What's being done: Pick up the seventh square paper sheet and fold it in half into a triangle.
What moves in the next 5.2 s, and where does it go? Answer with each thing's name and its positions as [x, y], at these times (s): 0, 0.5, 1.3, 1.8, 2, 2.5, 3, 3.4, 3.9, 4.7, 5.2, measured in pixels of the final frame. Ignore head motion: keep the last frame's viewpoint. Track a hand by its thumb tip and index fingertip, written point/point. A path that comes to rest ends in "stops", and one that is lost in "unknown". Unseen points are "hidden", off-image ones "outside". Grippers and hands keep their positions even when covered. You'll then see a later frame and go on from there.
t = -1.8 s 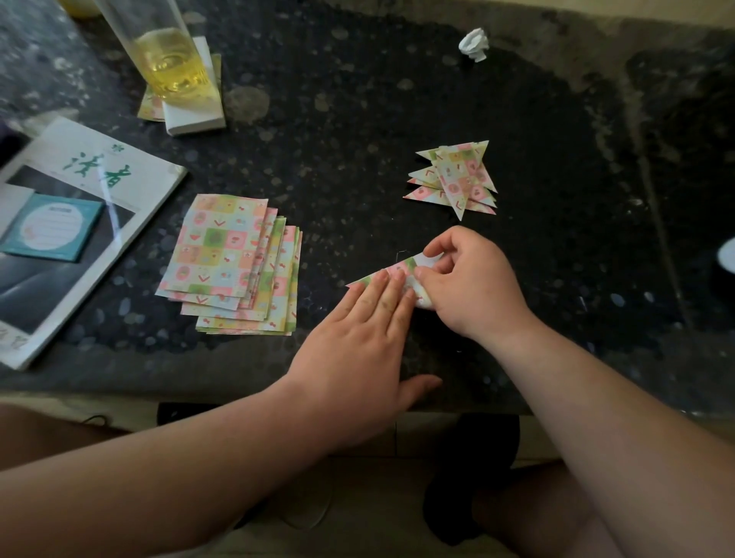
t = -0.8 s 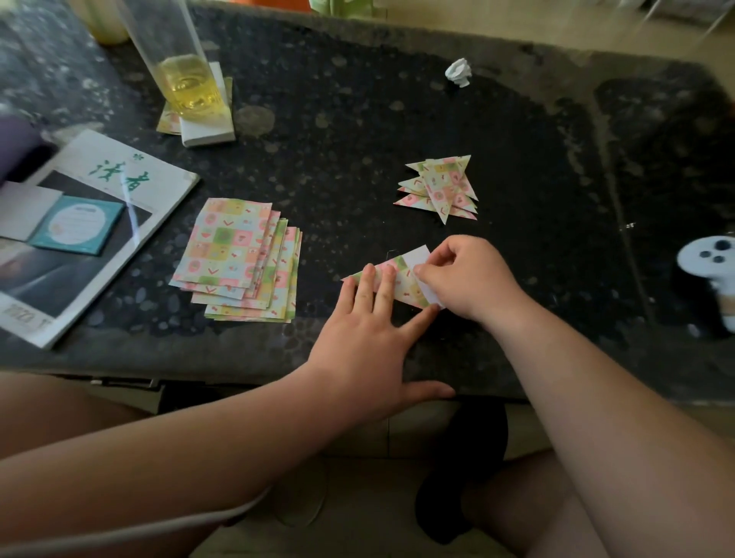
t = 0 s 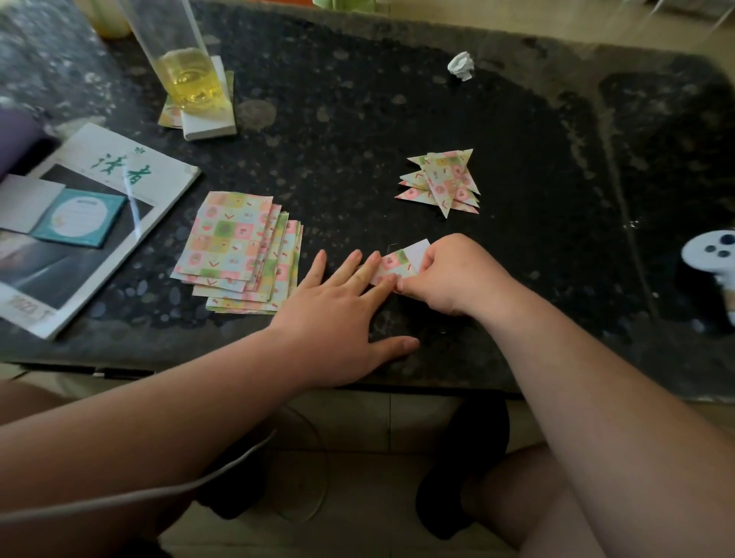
left hand: [415, 337]/[396, 265] [415, 348]/[397, 264] [389, 277]/[374, 276] [348, 274]/[344, 280] [336, 270]/[331, 275] [359, 249]/[342, 254] [369, 274]/[355, 271] [406, 299]/[396, 291] [420, 320]/[410, 273] [392, 299]/[390, 295] [365, 332]/[393, 290]
right hand: [391, 278]/[419, 281] [425, 299]/[439, 305] [395, 288]/[404, 298] [392, 288]/[406, 299] [393, 289]/[406, 299] [395, 289]/[407, 301] [454, 309]/[478, 316] [431, 259]/[446, 241] [435, 279]/[450, 225] [414, 303]/[411, 302] [412, 310]/[409, 310]

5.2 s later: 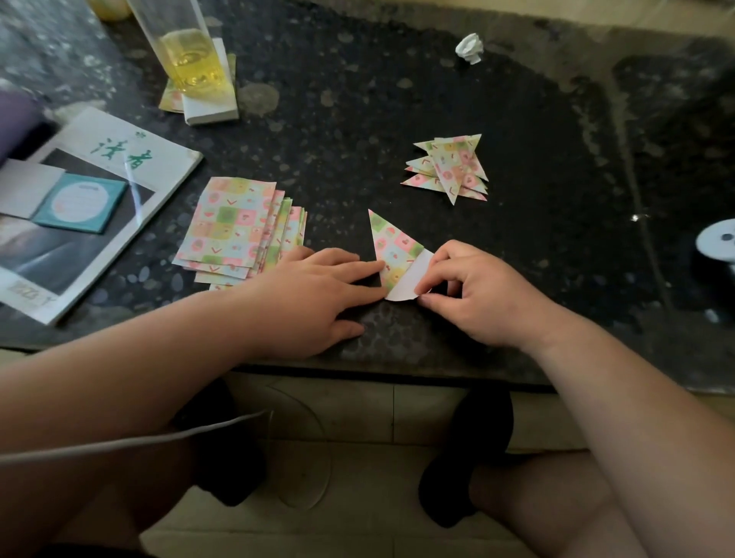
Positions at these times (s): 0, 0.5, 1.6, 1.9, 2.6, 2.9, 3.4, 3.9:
left hand: [370, 320]/[399, 278] [367, 321]/[396, 289] [381, 368]/[397, 281] [397, 370]/[396, 278] [414, 368]/[402, 278] [412, 367]/[395, 276] stops
right hand: [418, 298]/[415, 298] [410, 289]/[416, 293] [404, 279]/[412, 291] [406, 277]/[411, 291] [412, 280]/[416, 290] [407, 277]/[414, 297] stops

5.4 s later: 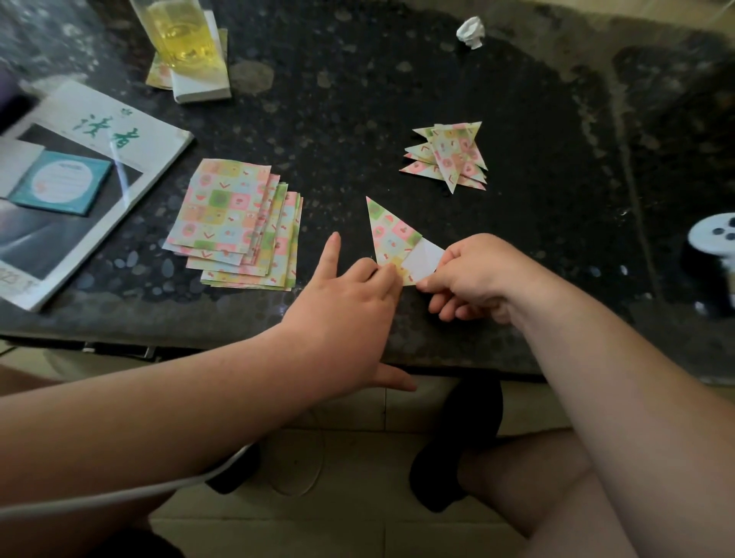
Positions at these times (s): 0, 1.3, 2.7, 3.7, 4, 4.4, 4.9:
folded pink and green patterned paper sheet: [401, 246] [396, 244] [401, 250] [380, 269] stops
left hand: [423, 378]/[398, 271] [387, 282]/[372, 292] [400, 259]/[389, 197] [341, 277]/[352, 280] [350, 291]/[348, 290] [353, 272]/[347, 278] [366, 296]/[369, 264]
right hand: [419, 286]/[431, 285] [402, 264]/[391, 252] [431, 245]/[434, 215] [394, 328]/[377, 280] [391, 294]/[384, 284] [395, 266]/[389, 230] [385, 253]/[384, 232]

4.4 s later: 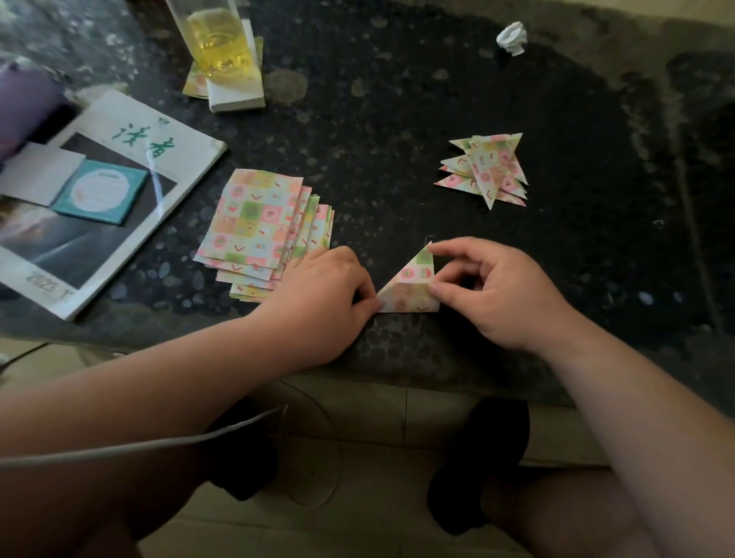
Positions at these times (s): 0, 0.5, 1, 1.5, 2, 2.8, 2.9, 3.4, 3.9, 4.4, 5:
folded pink and green patterned paper sheet: [412, 288] [411, 286] [418, 311] [409, 307] [417, 312] [414, 305] [414, 306] [395, 312] stops
left hand: [386, 292]/[378, 297] [399, 320]/[402, 284] [415, 362]/[406, 299] [382, 315]/[387, 313] [396, 379]/[379, 310] [376, 326]/[397, 313] [383, 318]/[400, 309] [373, 299]/[376, 301] [375, 317]/[370, 329] [364, 311]/[363, 324] [363, 313]/[359, 324]
right hand: [429, 286]/[424, 248] [419, 272]/[418, 250] [416, 288]/[407, 247] [413, 293]/[406, 278] [450, 305]/[402, 277] [420, 310]/[389, 291] [402, 335]/[391, 314] [394, 299]/[400, 311] [395, 294]/[406, 299] [396, 293]/[401, 287] [399, 288]/[404, 280]

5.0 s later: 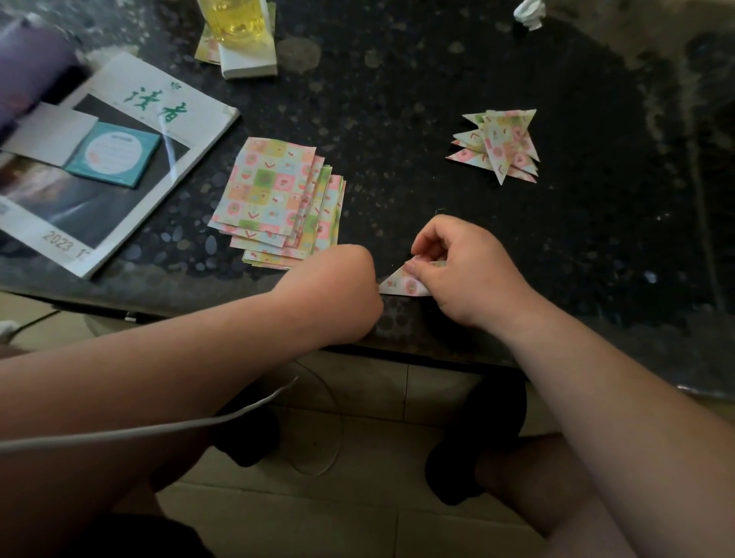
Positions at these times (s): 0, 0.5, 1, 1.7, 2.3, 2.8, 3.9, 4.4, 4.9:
folded pink and green patterned paper sheet: [408, 281] [413, 280] [423, 275] [431, 271] [429, 271] [424, 272] [453, 246] [453, 268] [431, 233]
left hand: [373, 281]/[369, 292] [412, 378]/[389, 292] [446, 373]/[416, 270] [472, 381]/[454, 274] [463, 360]/[446, 277] [407, 295]/[406, 244] [437, 271]/[442, 211] [452, 253]/[472, 250] [407, 227]/[412, 206]
right hand: [408, 258]/[414, 250] [407, 259]/[415, 252] [419, 262]/[428, 257] [437, 269]/[439, 261] [438, 283]/[446, 269] [433, 286]/[442, 258] [487, 238]/[476, 222] [479, 241]/[477, 231] [475, 259]/[466, 246]

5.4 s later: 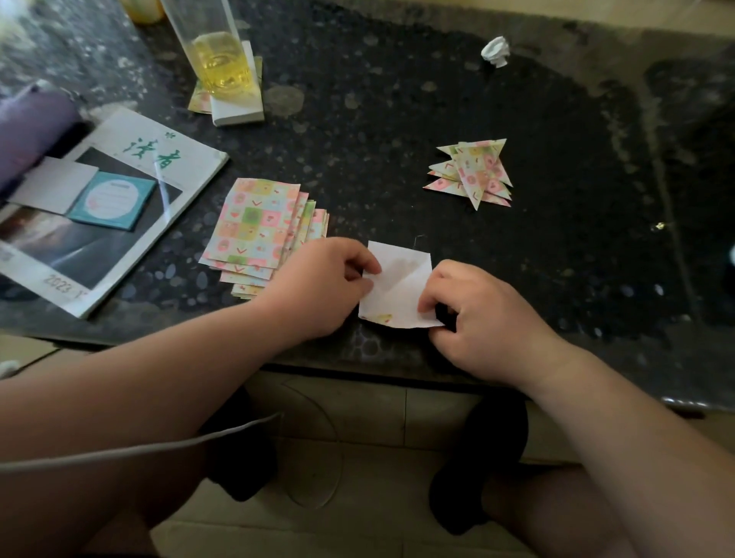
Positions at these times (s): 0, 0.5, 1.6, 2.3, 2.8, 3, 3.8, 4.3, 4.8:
left hand: [370, 276]/[380, 270] [378, 327]/[381, 309] [409, 398]/[403, 310] [437, 402]/[415, 302] [449, 402]/[409, 308] [458, 401]/[419, 309] [446, 414]/[410, 305] [434, 424]/[400, 307] [429, 454]/[441, 340]
right hand: [432, 321]/[422, 311] [409, 306]/[405, 286] [404, 281]/[411, 276] [406, 288]/[410, 282] [421, 297]/[416, 284] [421, 294]/[417, 284] [436, 371]/[388, 288] [430, 359]/[431, 309] [415, 361]/[372, 290]

